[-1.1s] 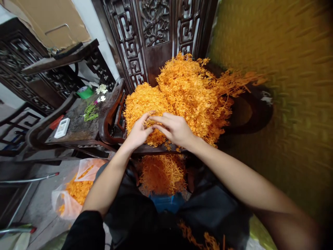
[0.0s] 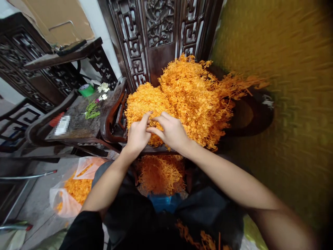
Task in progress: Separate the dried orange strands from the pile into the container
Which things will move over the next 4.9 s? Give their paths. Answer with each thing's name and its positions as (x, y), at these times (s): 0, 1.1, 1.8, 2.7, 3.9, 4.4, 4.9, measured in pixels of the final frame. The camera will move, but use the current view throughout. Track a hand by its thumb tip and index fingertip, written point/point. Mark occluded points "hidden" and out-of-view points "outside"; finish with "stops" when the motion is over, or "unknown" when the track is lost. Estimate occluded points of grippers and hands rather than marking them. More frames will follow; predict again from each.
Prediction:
dried orange sprig: (149, 123) (152, 123) (146, 125) (144, 137) (149, 136) (147, 135) (149, 133)
left hand: (148, 126)/(151, 112) (154, 125)/(155, 107) (147, 123)/(146, 119) (148, 134)/(146, 136) (149, 124)/(140, 136) (146, 121)/(138, 132) (148, 119)/(141, 134)
right hand: (149, 126)/(152, 123) (154, 126)/(156, 128) (168, 110)/(164, 107) (194, 88)/(188, 96) (171, 110)/(166, 108) (174, 108)/(168, 107) (168, 111)/(168, 117)

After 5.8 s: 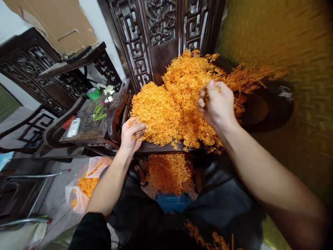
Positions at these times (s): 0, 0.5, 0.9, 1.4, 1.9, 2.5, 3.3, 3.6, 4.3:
dried orange sprig: (145, 133) (148, 135) (146, 134) (143, 133) (146, 136) (149, 133) (136, 137) (140, 139) (149, 131)
left hand: (149, 125)/(135, 132) (153, 128)/(138, 134) (142, 126)/(130, 130) (142, 128)/(129, 132) (140, 127)/(131, 132) (147, 128)/(137, 133) (134, 131)/(124, 134) (134, 130)/(124, 134) (150, 130)/(139, 133)
right hand: (201, 84)/(198, 94) (171, 106)/(172, 112) (181, 99)/(183, 103) (181, 93)/(185, 101) (160, 114)/(157, 114) (154, 129)/(152, 122) (167, 103)/(173, 106) (159, 114)/(161, 111) (152, 138)/(149, 126)

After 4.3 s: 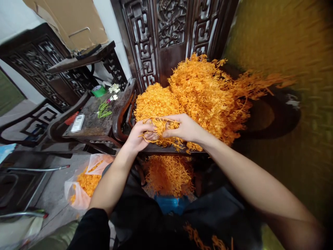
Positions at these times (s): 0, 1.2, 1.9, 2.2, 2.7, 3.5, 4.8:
dried orange sprig: (156, 130) (149, 131) (161, 126) (162, 122) (150, 124) (139, 127) (152, 133)
left hand: (157, 129)/(145, 131) (145, 118)/(136, 125) (168, 129)/(152, 124) (169, 127)/(152, 121) (160, 120)/(142, 120) (147, 115)/(132, 121) (144, 114)/(147, 130)
right hand: (158, 136)/(156, 125) (172, 119)/(169, 115) (169, 116)/(170, 115) (172, 111)/(175, 108) (166, 125)/(163, 119) (158, 150)/(154, 149) (165, 127)/(163, 126)

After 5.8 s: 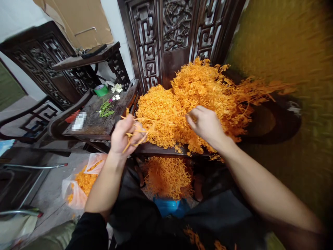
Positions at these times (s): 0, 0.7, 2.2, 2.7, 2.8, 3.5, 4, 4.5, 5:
dried orange sprig: (133, 133) (162, 155) (152, 188) (165, 172) (167, 168) hidden hidden hidden hidden
dried orange sprig: (206, 242) (206, 242) (206, 242) (206, 242) (206, 242) (209, 162) (166, 140) (168, 145) (171, 149)
left hand: (133, 110)/(130, 138) (168, 163)/(156, 165) (164, 196)/(162, 188) (166, 170)/(162, 170) (166, 166)/(165, 168) (165, 165)/(171, 156) (158, 125)/(157, 127) (174, 137)/(170, 137) (178, 141)/(174, 146)
right hand: (187, 117)/(189, 121) (154, 88)/(155, 86) unknown

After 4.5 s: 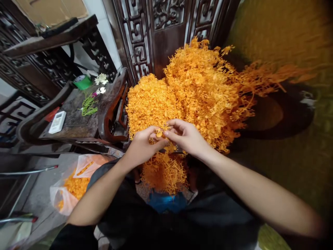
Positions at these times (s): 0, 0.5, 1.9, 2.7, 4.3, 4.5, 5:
dried orange sprig: (162, 142) (169, 148) (160, 153) (161, 151) (161, 151) (161, 150) (158, 143)
left hand: (167, 140)/(163, 139) (172, 144)/(168, 149) (170, 155)/(164, 157) (168, 142)/(167, 141) (167, 133)/(167, 132) (168, 135)/(168, 134) (165, 130)/(159, 134)
right hand: (161, 134)/(163, 128) (171, 118)/(170, 116) (171, 143)/(165, 133) (178, 107)/(176, 118) (164, 118)/(171, 129) (167, 122)/(175, 129) (167, 124)/(163, 119)

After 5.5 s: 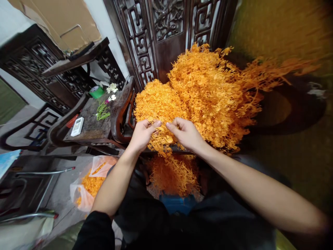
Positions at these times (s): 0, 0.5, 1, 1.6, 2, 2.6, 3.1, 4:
dried orange sprig: (162, 139) (163, 138) (161, 142) (173, 144) (170, 133) (171, 136) (150, 128) (135, 133)
left hand: (166, 123)/(161, 127) (165, 123)/(161, 128) (164, 127)/(158, 132) (177, 139)/(170, 143) (171, 121)/(166, 121) (172, 115)/(161, 120) (145, 103)/(137, 111) (130, 103)/(128, 124)
right hand: (164, 121)/(174, 130) (175, 111)/(172, 114) unknown

